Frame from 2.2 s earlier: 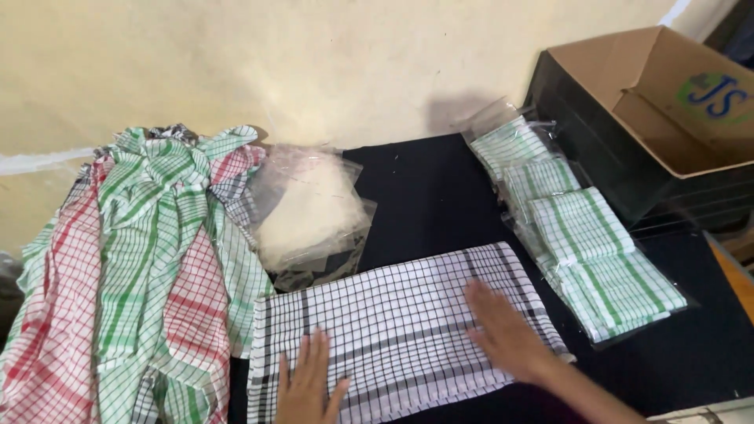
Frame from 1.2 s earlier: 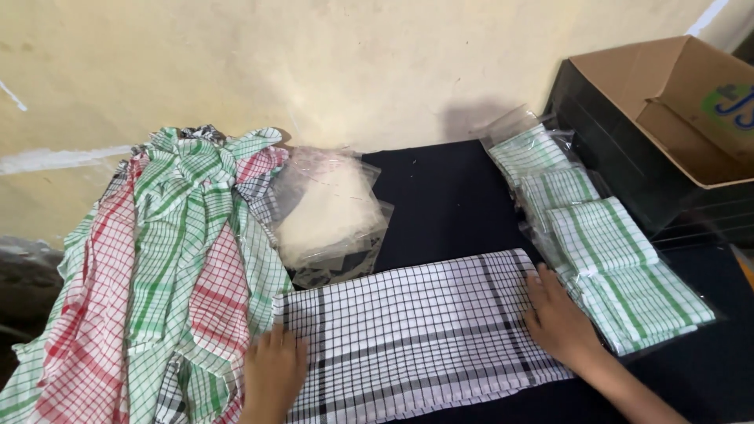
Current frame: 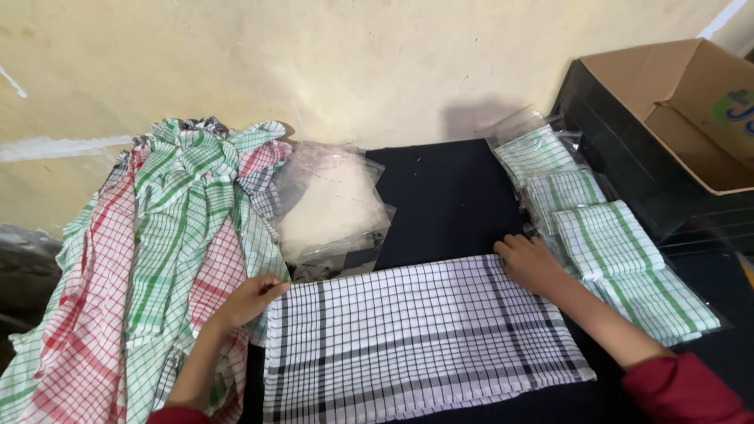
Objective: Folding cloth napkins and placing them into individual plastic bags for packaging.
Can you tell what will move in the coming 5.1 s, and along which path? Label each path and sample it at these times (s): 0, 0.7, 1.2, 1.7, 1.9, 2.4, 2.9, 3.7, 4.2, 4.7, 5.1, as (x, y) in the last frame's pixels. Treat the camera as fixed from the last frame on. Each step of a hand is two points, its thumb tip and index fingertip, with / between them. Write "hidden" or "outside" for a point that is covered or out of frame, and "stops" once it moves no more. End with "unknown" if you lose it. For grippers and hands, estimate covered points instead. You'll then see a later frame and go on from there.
black and white checked napkin: (418, 337) (415, 330) (414, 349) (415, 356) (415, 361) (421, 361) (420, 360) (421, 362) (419, 360) (399, 300) (400, 308)
left hand: (285, 287)/(284, 298) (284, 275)/(283, 275) (256, 367)/(264, 356) (263, 413)/(272, 404) (265, 421)/(273, 409) (428, 355)/(420, 313) (356, 374)/(346, 329) (295, 353)/(284, 347) (267, 370)/(254, 345) (320, 375)/(318, 369) (326, 406)/(325, 400)
right hand: (509, 262)/(496, 248) (512, 252)/(502, 244) (562, 328)/(547, 318) (581, 372)/(557, 367) (582, 376)/(560, 374) (431, 359)/(423, 317) (474, 356)/(475, 308) (531, 330)/(533, 307) (550, 322)/(536, 294) (441, 223)/(437, 190) (344, 338)/(318, 320)

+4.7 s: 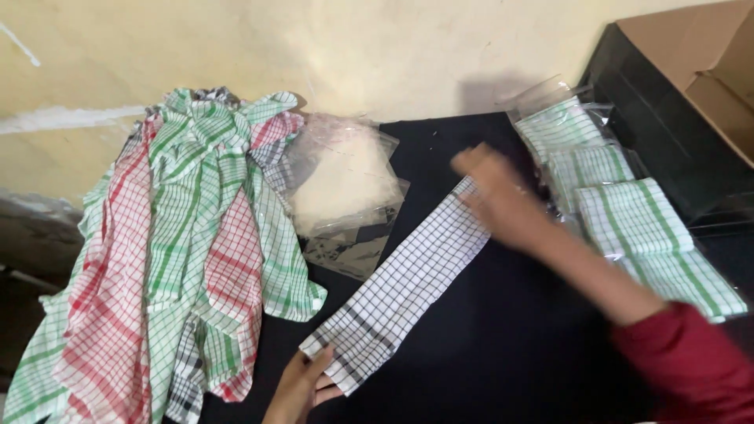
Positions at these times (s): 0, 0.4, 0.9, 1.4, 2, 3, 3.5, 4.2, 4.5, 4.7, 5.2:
black and white checked napkin: (412, 277) (413, 285) (423, 272) (439, 263) (438, 262) (435, 265) (431, 275) (443, 252) (447, 248) stops
left hand: (333, 347)/(330, 341) (339, 376)/(337, 370) (358, 346)/(362, 339) (370, 321)/(381, 316) (410, 340)/(380, 304) (375, 313)/(361, 300) (370, 322)/(386, 327) (385, 264)/(410, 280) (404, 255)/(398, 252) (411, 254)/(400, 249) (407, 258)/(400, 265)
right hand: (459, 200)/(456, 165) (357, 313)/(331, 294) (360, 313)/(337, 305) (394, 309)/(399, 277) (395, 301)/(369, 272) (415, 352)/(389, 334) (420, 360)/(417, 342) (436, 283)/(427, 276) (441, 270)/(433, 268) (448, 266)/(436, 266) (451, 273)/(456, 267)

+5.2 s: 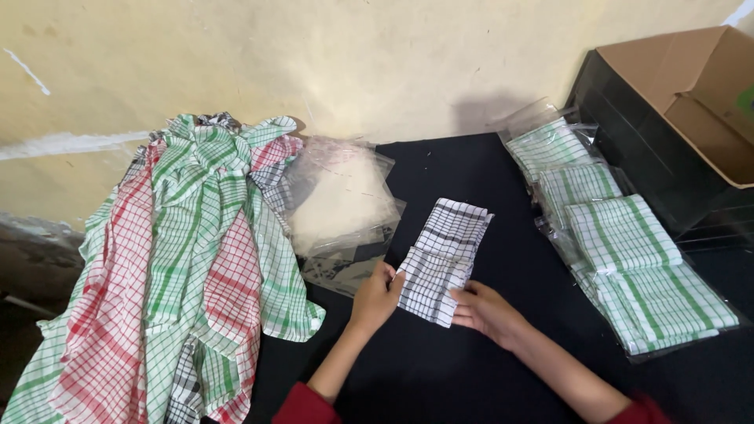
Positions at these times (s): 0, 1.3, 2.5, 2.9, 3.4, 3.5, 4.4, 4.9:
black and white checked napkin: (443, 261) (448, 264) (439, 280) (447, 286) (453, 287) (454, 291) (451, 297) (447, 299)
left hand: (403, 275)/(396, 282) (436, 281)/(424, 255) (410, 275)/(406, 261) (418, 265)/(422, 278) (423, 280)/(420, 278) (425, 283)/(423, 281) (423, 276)/(411, 272) (418, 281)/(415, 264)
right hand: (446, 290)/(452, 284) (440, 321)/(454, 266) (451, 319)/(442, 279) (468, 275)/(455, 280) (471, 290)/(475, 276) (472, 295)/(479, 277) (476, 271)/(476, 280) (478, 266)/(471, 253)

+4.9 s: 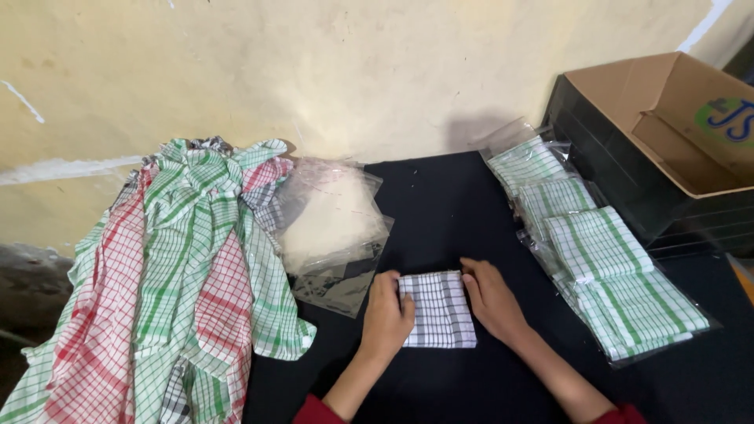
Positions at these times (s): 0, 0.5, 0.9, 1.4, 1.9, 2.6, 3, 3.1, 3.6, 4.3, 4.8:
clear plastic bag: (339, 266) (339, 266) (339, 266) (339, 266) (337, 266) (428, 248) (447, 317) (444, 317) (440, 318) (428, 303) (412, 308)
left hand: (407, 293)/(404, 276) (431, 309)/(418, 275) (431, 309)/(417, 276) (443, 341)/(418, 278) (372, 278)/(360, 261) (400, 277)/(411, 274) (401, 281)/(428, 279) (411, 285)/(424, 282) (412, 287)/(422, 278) (395, 307)/(429, 267) (376, 269)/(400, 256)
right hand: (464, 276)/(457, 264) (443, 309)/(442, 273) (444, 311)/(445, 274) (442, 356)/(445, 276) (452, 311)/(451, 261) (476, 281)/(468, 243) (464, 285)/(458, 269) (459, 290)/(455, 278) (461, 292)/(452, 285) (432, 322)/(415, 302) (450, 234)/(440, 230)

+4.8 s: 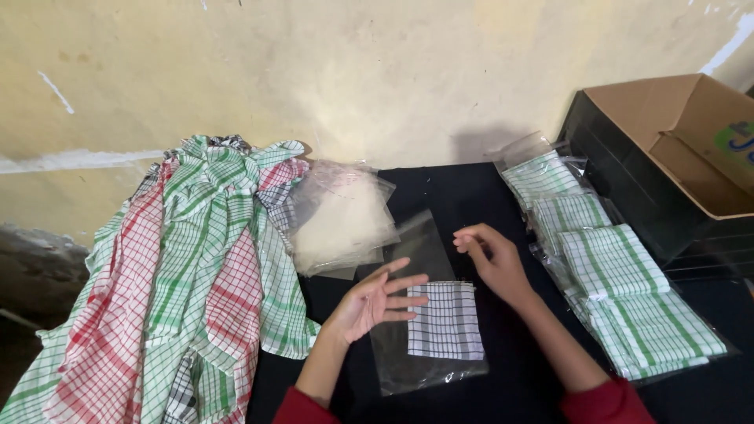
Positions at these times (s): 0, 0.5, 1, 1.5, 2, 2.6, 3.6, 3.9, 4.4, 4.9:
black and white checked napkin: (444, 320) (443, 319) (459, 304) (494, 227) (456, 238) (438, 250) (442, 251) (448, 261) (454, 278) (449, 284)
clear plastic bag: (422, 312) (411, 326) (415, 329) (416, 327) (430, 334) (438, 337) (429, 322) (431, 328) (428, 338) (431, 332)
left hand: (386, 272)/(411, 261) (398, 287)/(419, 290) (404, 293)/(425, 294) (408, 296)/(423, 293) (421, 307)/(439, 306) (427, 308)/(430, 312) (413, 284)/(433, 287) (412, 284)/(430, 289) (421, 300)/(438, 294) (420, 296)/(433, 284)
right hand: (462, 242)/(451, 238) (431, 312)/(431, 283) (460, 297)/(453, 284) (506, 227)/(505, 211) (469, 235)/(466, 219) (451, 238)/(448, 227) (454, 245)/(456, 222) (459, 251)/(458, 226) (457, 268)/(447, 242) (450, 261)/(441, 246)

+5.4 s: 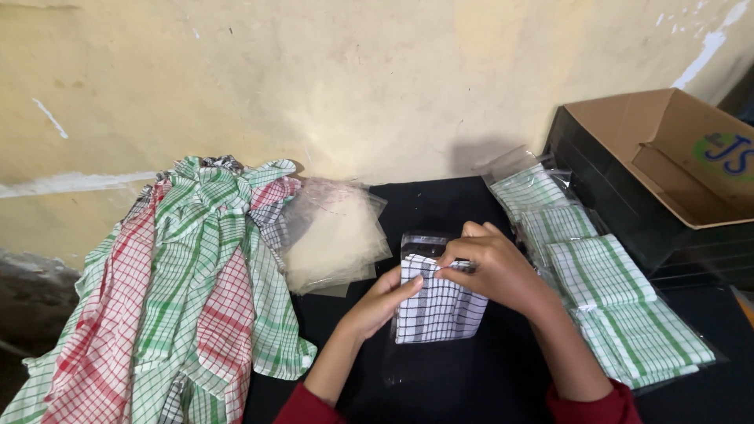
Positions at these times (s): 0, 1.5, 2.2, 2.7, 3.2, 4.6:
black and white checked napkin: (441, 300) (431, 335) (428, 334) (422, 339) stops
clear plastic bag: (434, 312) (430, 313) (421, 316) stops
left hand: (432, 275)/(425, 259) (388, 275)/(400, 270) (414, 311)/(408, 286) (418, 331)/(406, 301) (410, 325)/(396, 293) (407, 320)/(400, 291)
right hand: (438, 274)/(445, 270) (457, 272)/(453, 265) (420, 308)/(426, 274) (417, 332)/(420, 296) (417, 328)/(427, 291) (431, 317)/(439, 290)

